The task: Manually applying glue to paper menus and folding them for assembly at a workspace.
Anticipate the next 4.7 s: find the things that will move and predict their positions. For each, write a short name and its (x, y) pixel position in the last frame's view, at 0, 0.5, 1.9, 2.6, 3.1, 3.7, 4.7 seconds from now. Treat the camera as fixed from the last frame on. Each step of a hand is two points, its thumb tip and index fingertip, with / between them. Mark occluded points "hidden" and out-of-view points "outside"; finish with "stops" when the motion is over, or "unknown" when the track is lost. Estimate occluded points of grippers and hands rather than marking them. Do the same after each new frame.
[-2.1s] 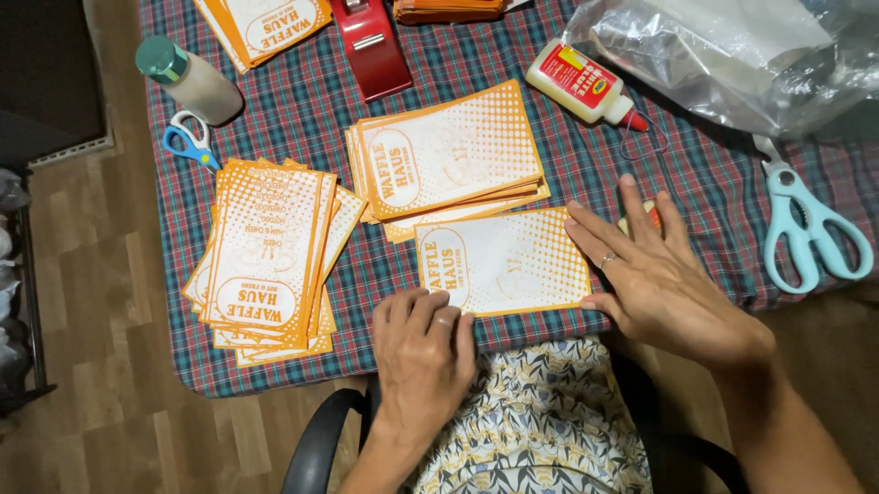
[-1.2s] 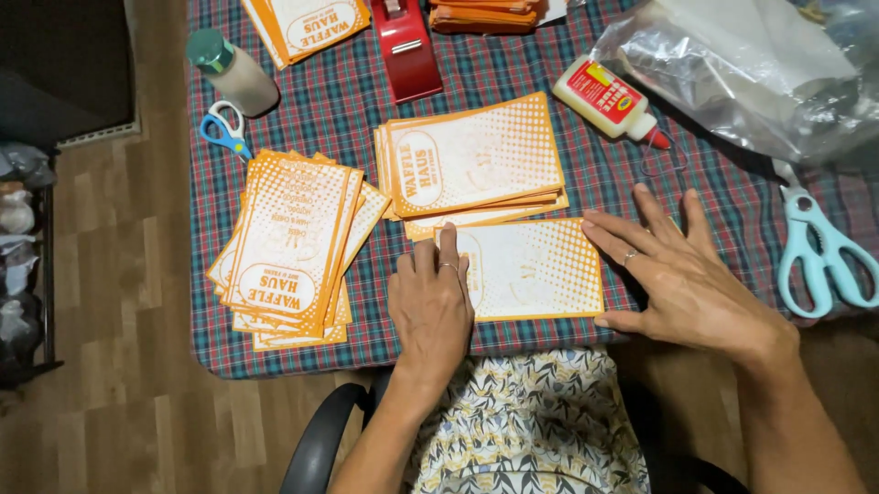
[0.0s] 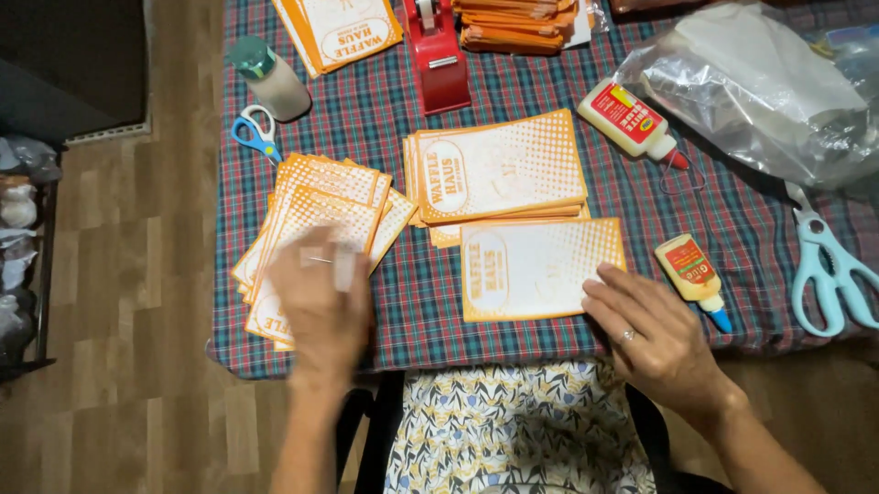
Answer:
small yellow glue bottle with blue tip: (692, 276) (692, 276) (692, 276) (695, 271) (675, 261) (673, 255) (543, 324)
orange and white folded paper menu: (543, 269) (545, 273) (545, 272) (529, 264) (526, 255) (526, 257) (530, 251)
left hand: (359, 252)/(336, 234) (516, 323)/(529, 309) (573, 304)/(583, 268) (573, 286)/(569, 242) (589, 305)/(567, 233) (588, 306)/(567, 236) (556, 263)/(572, 252)
right hand: (607, 315)/(585, 301) (646, 316)/(638, 297) (632, 300)/(613, 257) (678, 283)/(693, 239) (662, 271)/(691, 248) (665, 264)/(694, 242) (530, 332)/(547, 310)

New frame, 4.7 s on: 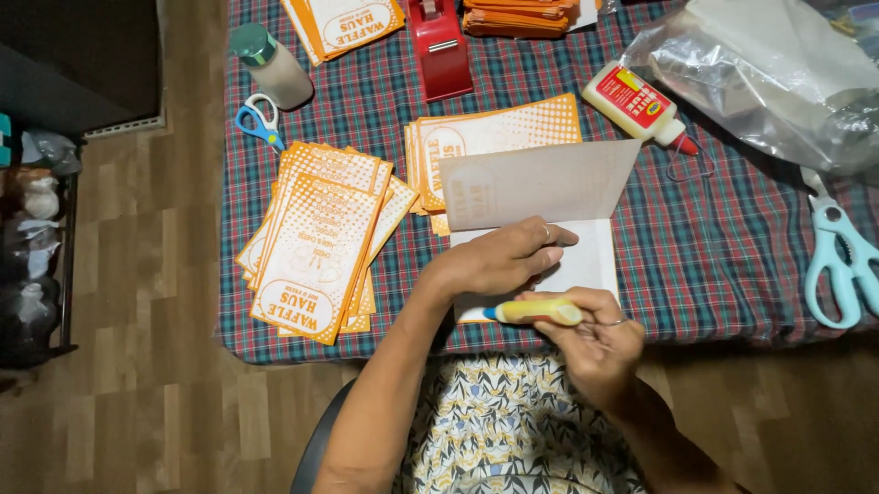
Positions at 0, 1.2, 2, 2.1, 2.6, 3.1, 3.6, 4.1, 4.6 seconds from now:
small yellow glue bottle with blue tip: (538, 312) (686, 251) stops
orange and white folded paper menu: (533, 240) (531, 269) (531, 268) (533, 270) (531, 271) (528, 272) (543, 292) (324, 247) (323, 252)
orange and white folded paper menu: (499, 137) (499, 137) (499, 137) (499, 137) (499, 137) (499, 137) (499, 137) (499, 137) (517, 190)
left hand: (558, 252)/(575, 242) (474, 330)/(491, 308) (482, 330)/(490, 312) (485, 328)/(488, 310) (592, 260)/(594, 227) (465, 255)/(450, 229) (571, 376)/(564, 290) (297, 235)/(273, 203) (468, 259)/(459, 236)
right hand: (530, 321)/(547, 299) (617, 327)/(600, 310) (605, 314)/(594, 269) (610, 315)/(594, 242) (607, 319)/(598, 227) (608, 315)/(597, 225) (546, 222)/(539, 180) (602, 250)/(579, 247) (574, 224)/(548, 214)

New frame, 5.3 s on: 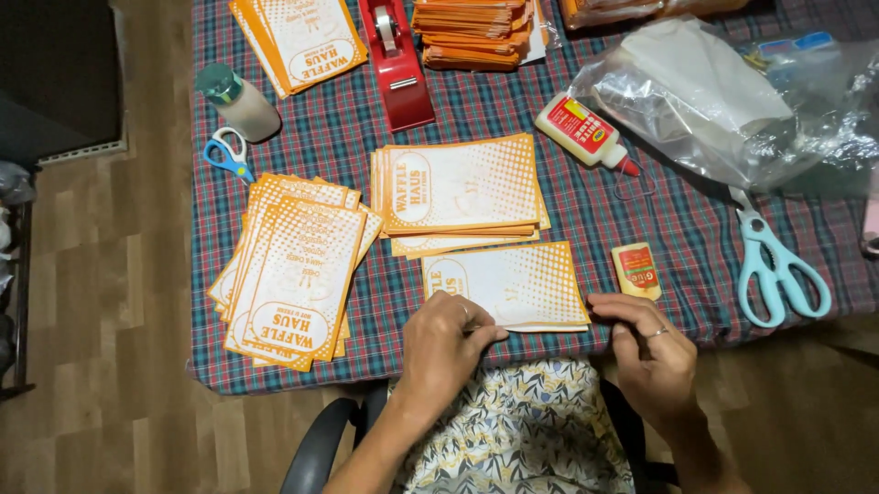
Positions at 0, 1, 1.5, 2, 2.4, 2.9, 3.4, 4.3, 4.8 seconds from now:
small yellow glue bottle with blue tip: (637, 273) (637, 273) (635, 277) (619, 272) (616, 252) (634, 312) (615, 329) (632, 299) (624, 278)
orange and white folded paper menu: (505, 288) (506, 290) (500, 273) (502, 267) (500, 266) (499, 269) (500, 266) (504, 289) (502, 294)
left hand: (507, 334)/(486, 332) (569, 338)/(563, 350) (547, 302)/(537, 249) (553, 308)/(534, 244) (557, 317)/(536, 248) (557, 318)/(535, 251) (537, 291)/(536, 248) (546, 344)/(548, 347) (455, 354)/(461, 333)
right hand: (622, 321)/(595, 313) (567, 329)/(548, 286) (624, 280)/(637, 250) (615, 278)/(632, 258) (612, 253)/(631, 241) (634, 318)/(645, 302) (616, 333)/(632, 314) (651, 285)/(681, 263) (584, 338)/(575, 325)

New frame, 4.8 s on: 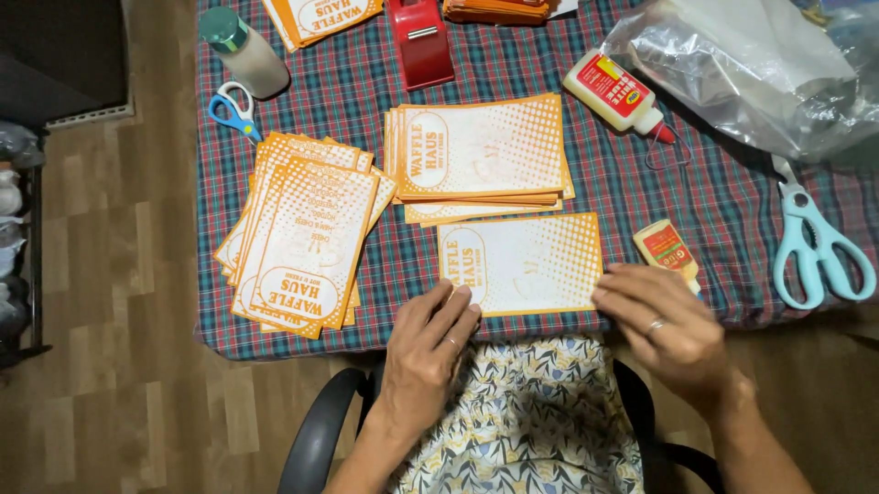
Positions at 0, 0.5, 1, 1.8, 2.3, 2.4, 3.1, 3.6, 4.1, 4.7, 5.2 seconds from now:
small yellow glue bottle with blue tip: (668, 254) (668, 254) (668, 254) (668, 254) (668, 254) (668, 254) (668, 254) (668, 254) (668, 254) (665, 254) (652, 239)
orange and white folded paper menu: (521, 265) (520, 265) (521, 264) (521, 268) (520, 268) (525, 287) (297, 245) stops
orange and white folded paper menu: (481, 147) (481, 147) (481, 147) (481, 147) (481, 147) (481, 147) (512, 251) (521, 259) (518, 265) (514, 241) (514, 239)
left hand: (468, 326)/(476, 305) (454, 320)/(477, 308) (473, 330)/(479, 313) (472, 271)/(485, 224) (573, 350)/(544, 254) (514, 344)/(547, 283) (445, 274)/(443, 274) (503, 288)/(499, 292) (610, 373)/(562, 362) (566, 275)/(562, 218) (570, 286)/(560, 221)
right hand: (604, 313)/(597, 299) (598, 315)/(583, 302) (599, 304)/(584, 256) (592, 311)/(582, 223) (568, 240)/(567, 200) (550, 213)/(542, 176) (587, 293)/(554, 286) (642, 286)/(622, 279) (601, 281)/(573, 250) (656, 261)/(674, 222) (644, 252)/(664, 228)

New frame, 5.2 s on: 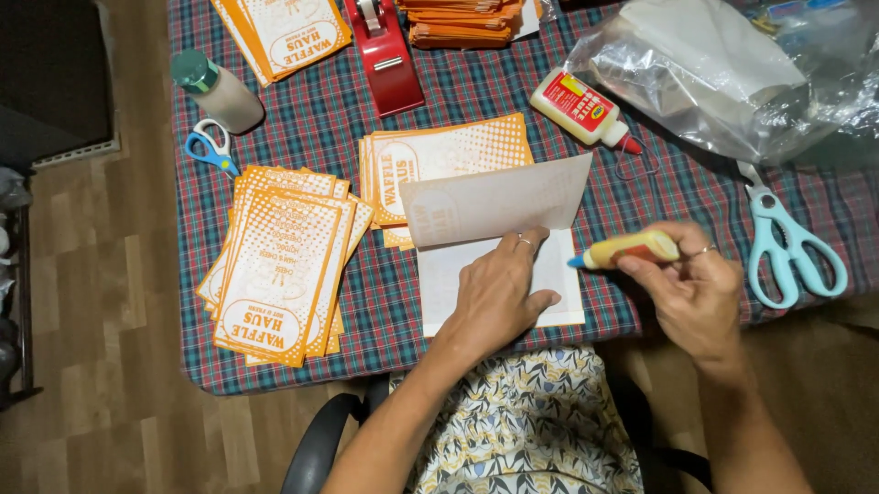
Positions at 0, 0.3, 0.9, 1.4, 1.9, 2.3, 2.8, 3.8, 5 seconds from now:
small yellow glue bottle with blue tip: (628, 251) (624, 230) (640, 297) (578, 321) (464, 339) (654, 278) (642, 264) stops
orange and white folded paper menu: (499, 255) (500, 254) (500, 256) (499, 252) (500, 250) (499, 259) (506, 282) stops
left hand: (557, 299)/(542, 235) (564, 315)/(545, 233) (564, 318)/(544, 233) (532, 272)/(549, 245) (524, 258)/(545, 245) (569, 323)/(569, 316) (485, 361)/(479, 351) (455, 336)/(469, 323) (447, 269)/(432, 243)
right hand: (625, 261)/(642, 237) (618, 234)/(640, 221) (636, 304)/(648, 285) (573, 326)/(585, 303) (457, 341)/(464, 321) (657, 259)/(687, 238) (604, 325)/(603, 312) (577, 318)/(570, 306) (580, 323)/(560, 234)

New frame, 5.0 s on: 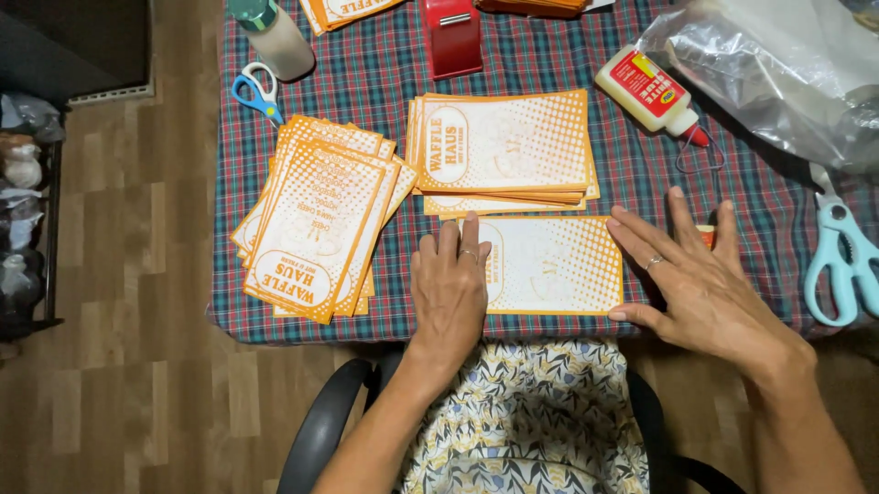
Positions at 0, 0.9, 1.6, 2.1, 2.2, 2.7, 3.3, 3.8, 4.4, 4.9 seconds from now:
orange and white folded paper menu: (540, 265) (461, 257) (334, 221) stops
orange and white folded paper menu: (503, 141) (516, 155) (515, 153) (526, 179) (531, 202) (540, 255) (537, 272) (525, 265) (545, 263) (543, 263)
left hand: (483, 244)/(471, 216) (396, 285)/(397, 247) (462, 228)/(461, 206) (459, 242)/(461, 226) (493, 265)/(477, 247) (523, 289)/(512, 287) (504, 282)/(514, 280) (569, 357)/(571, 367) (491, 292)/(518, 258) (469, 277)/(496, 258)
right hand: (616, 315)/(610, 220) (578, 188)/(553, 184) (581, 202)/(566, 197) (583, 211)/(567, 205) (581, 239)/(577, 232) (600, 321)/(635, 266) (639, 300)/(633, 303) (600, 298)/(560, 230) (558, 337)/(543, 312) (497, 347)/(488, 316)

